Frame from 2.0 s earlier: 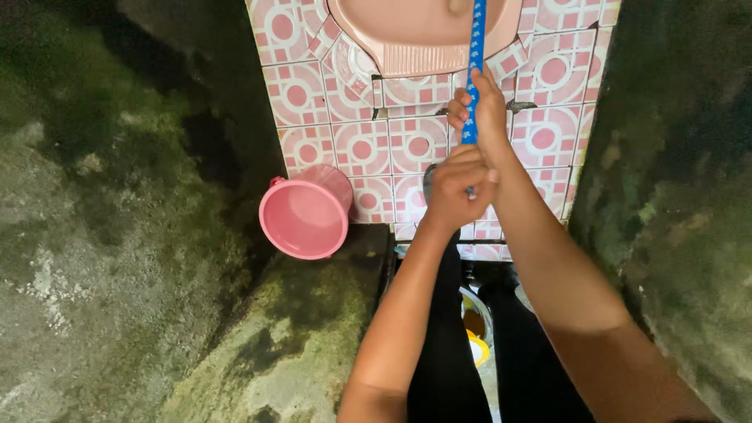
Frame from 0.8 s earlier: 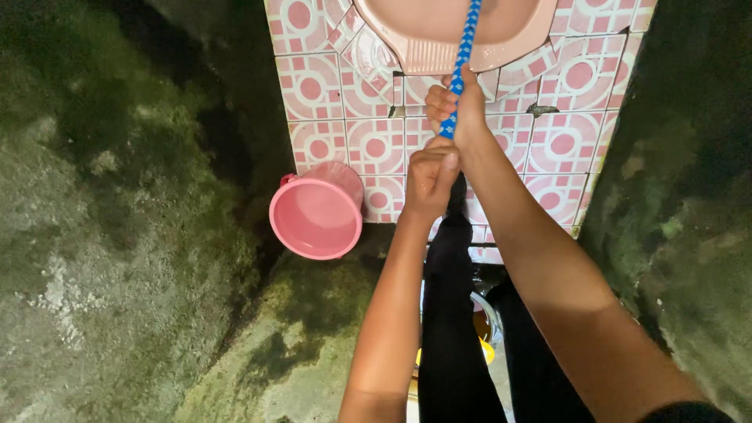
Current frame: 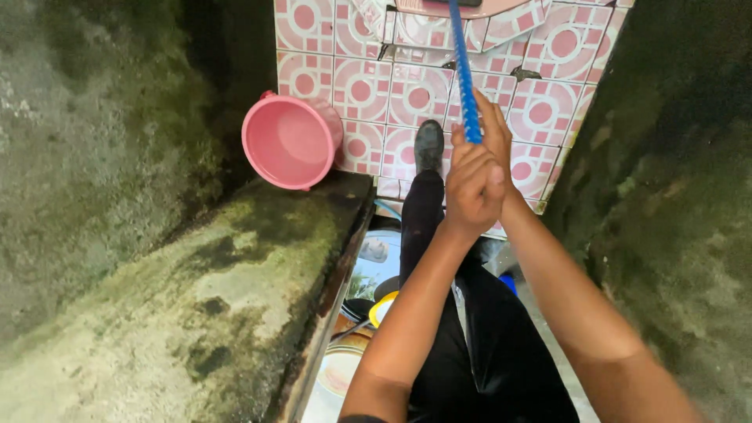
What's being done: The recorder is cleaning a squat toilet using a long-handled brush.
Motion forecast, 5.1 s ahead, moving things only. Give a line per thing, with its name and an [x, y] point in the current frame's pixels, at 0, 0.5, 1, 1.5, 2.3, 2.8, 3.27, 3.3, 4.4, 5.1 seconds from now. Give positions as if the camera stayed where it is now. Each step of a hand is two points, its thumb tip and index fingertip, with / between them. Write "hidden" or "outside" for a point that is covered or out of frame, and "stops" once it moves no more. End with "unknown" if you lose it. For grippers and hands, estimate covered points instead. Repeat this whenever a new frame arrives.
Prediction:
long blue-handled scrub brush: [463, 68] [372, 63] [302, 107] [269, 83] [293, 94] [277, 90] [306, 95] [302, 90] outside outside
left hand: [496, 163]/[490, 179] [431, 134]/[423, 159] [353, 163]/[356, 186] [302, 111]/[305, 139] [335, 131]/[343, 157] [330, 119]/[332, 144] [335, 107]/[336, 134] [333, 105]/[334, 131] outside outside/[285, 21]
right hand: [464, 127]/[472, 85] [389, 100]/[384, 78] [332, 150]/[328, 140] [296, 102]/[295, 94] [331, 143]/[329, 142] [314, 125]/[314, 124] [343, 133]/[344, 137] [338, 128]/[339, 132] outside [274, 6]/outside

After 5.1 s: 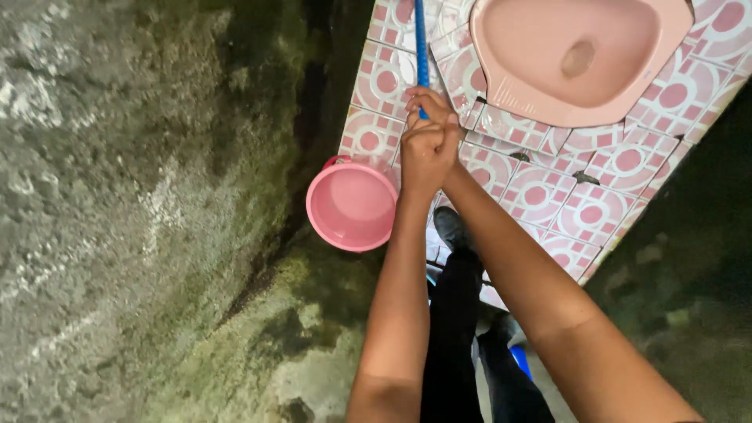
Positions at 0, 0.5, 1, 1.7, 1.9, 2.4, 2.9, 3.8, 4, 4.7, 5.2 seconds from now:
long blue-handled scrub brush: [421, 41] [468, 217] [623, 392] outside outside outside outside outside outside outside outside
left hand: [457, 124]/[442, 152] [517, 295]/[509, 311] outside outside outside outside outside outside outside outside outside
right hand: [411, 114]/[412, 106] [488, 270]/[480, 273] outside outside outside outside outside outside outside outside outside

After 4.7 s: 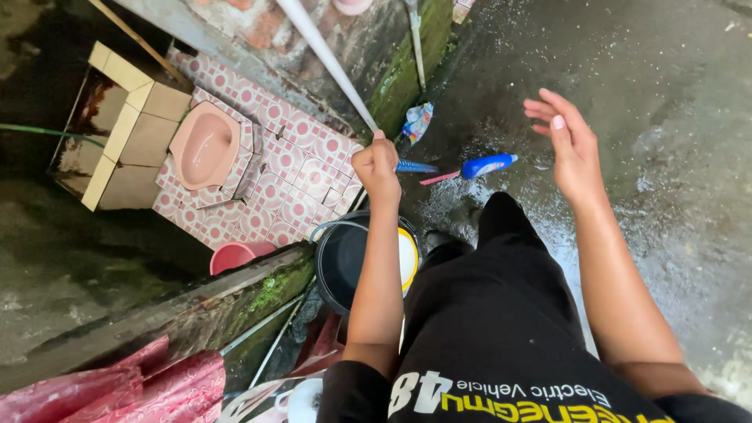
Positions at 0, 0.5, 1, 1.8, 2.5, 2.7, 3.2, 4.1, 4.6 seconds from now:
long blue-handled scrub brush: [411, 167] [445, 148] [484, 126] [408, 126] stops
blue detergent bottle: [486, 166] [486, 166] [486, 166] [486, 166] [486, 166] [486, 166] [489, 154] [488, 134] [491, 134]
left hand: [380, 134]/[385, 168] [429, 106]/[429, 142] [477, 82]/[477, 122] [410, 108]/[406, 105] [424, 130]/[410, 124] [461, 142]/[451, 137] [494, 156]/[494, 142] [483, 142]/[479, 123] [473, 113]/[467, 105]
right hand: [556, 115]/[543, 91] [645, 75]/[619, 60] [592, 79]/[575, 63] [416, 131]/[421, 135] [454, 148]/[456, 133] [495, 167]/[496, 158] [502, 170]/[504, 166] [492, 144]/[499, 128] [535, 123]/[541, 111]

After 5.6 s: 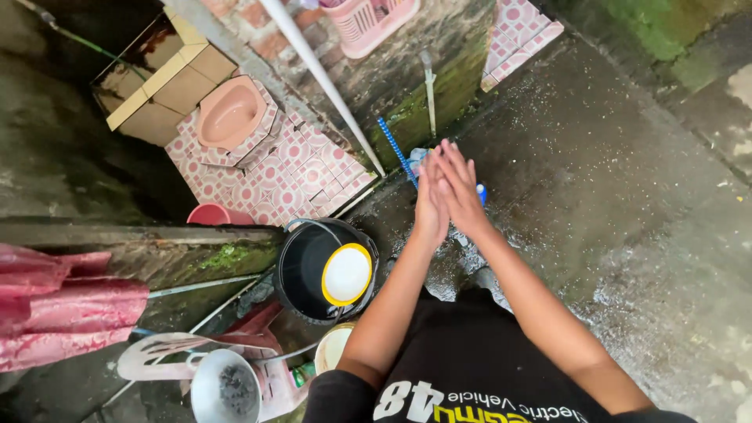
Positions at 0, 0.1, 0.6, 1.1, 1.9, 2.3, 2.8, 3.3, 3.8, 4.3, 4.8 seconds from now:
left hand: [419, 168]/[439, 148] [422, 168]/[428, 138] [373, 155]/[401, 148] [344, 185]/[353, 157] [303, 153]/[322, 134] [360, 151]/[370, 127] [336, 171]/[340, 153] [287, 164]/[299, 152] [322, 166]/[333, 159] [371, 162]/[374, 155] [371, 151]/[371, 143]
right hand: [441, 180]/[436, 152] [446, 167]/[454, 138] [358, 178]/[360, 144] [354, 151]/[342, 135] [491, 182]/[494, 159] [552, 176]/[551, 154] [516, 149]/[514, 130] [424, 168]/[429, 150] [419, 187]/[423, 172] [406, 160]/[405, 151] [384, 149]/[383, 134]

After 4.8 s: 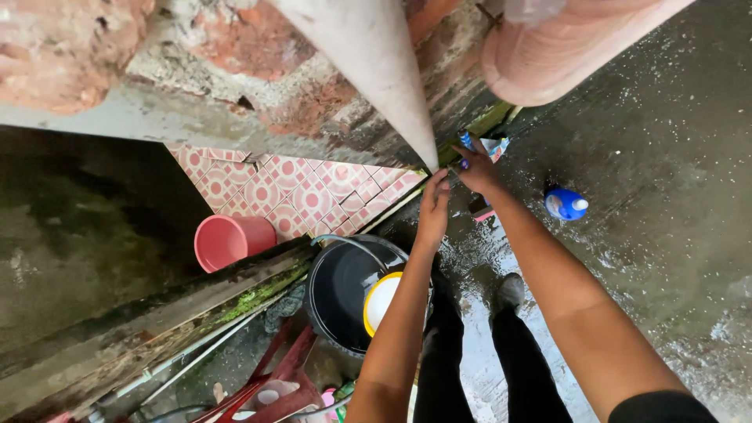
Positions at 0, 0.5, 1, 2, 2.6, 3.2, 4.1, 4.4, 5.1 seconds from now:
long blue-handled scrub brush: [472, 168] [497, 234] [406, 303] [275, 354] [195, 297] [142, 259] outside outside outside
left hand: [446, 186]/[444, 171] [464, 254]/[458, 231] [410, 299]/[413, 316] [233, 363]/[251, 386] [153, 299]/[165, 320] [88, 257]/[99, 276] outside outside outside
right hand: [455, 165]/[453, 143] [490, 240]/[487, 224] outside/[499, 397] [329, 320]/[308, 303] [207, 208]/[195, 185] [145, 135]/[142, 122] outside outside outside

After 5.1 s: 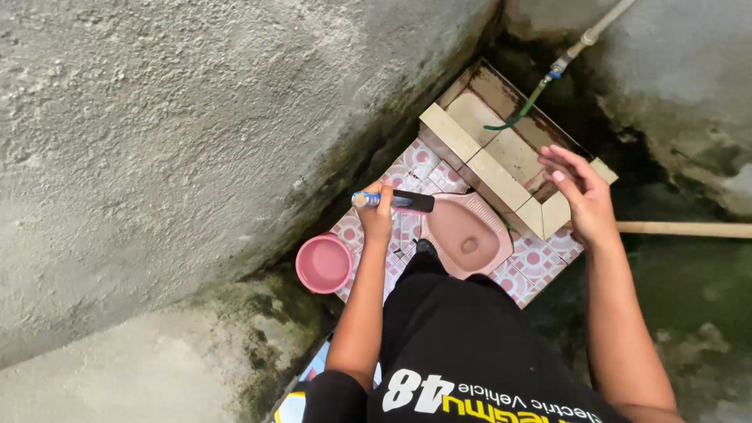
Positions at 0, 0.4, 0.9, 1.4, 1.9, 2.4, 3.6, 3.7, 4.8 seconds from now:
long blue-handled scrub brush: [389, 201] [380, 194] [404, 271] [466, 356] [449, 392] outside [338, 397] [329, 387] [365, 313]
left hand: [388, 186]/[388, 201] [379, 171]/[380, 198] [388, 265]/[409, 277] [444, 363]/[472, 369] [422, 393]/[444, 400] outside [320, 400]/[337, 409] [313, 387]/[329, 398] [382, 316]/[374, 321]
right hand: [554, 174]/[554, 148] [509, 123]/[499, 92] [487, 88]/[462, 73] [468, 139]/[441, 133] [458, 218]/[424, 204] [437, 278]/[405, 264] [352, 245]/[331, 229] [350, 240]/[329, 224] [367, 318]/[364, 307]

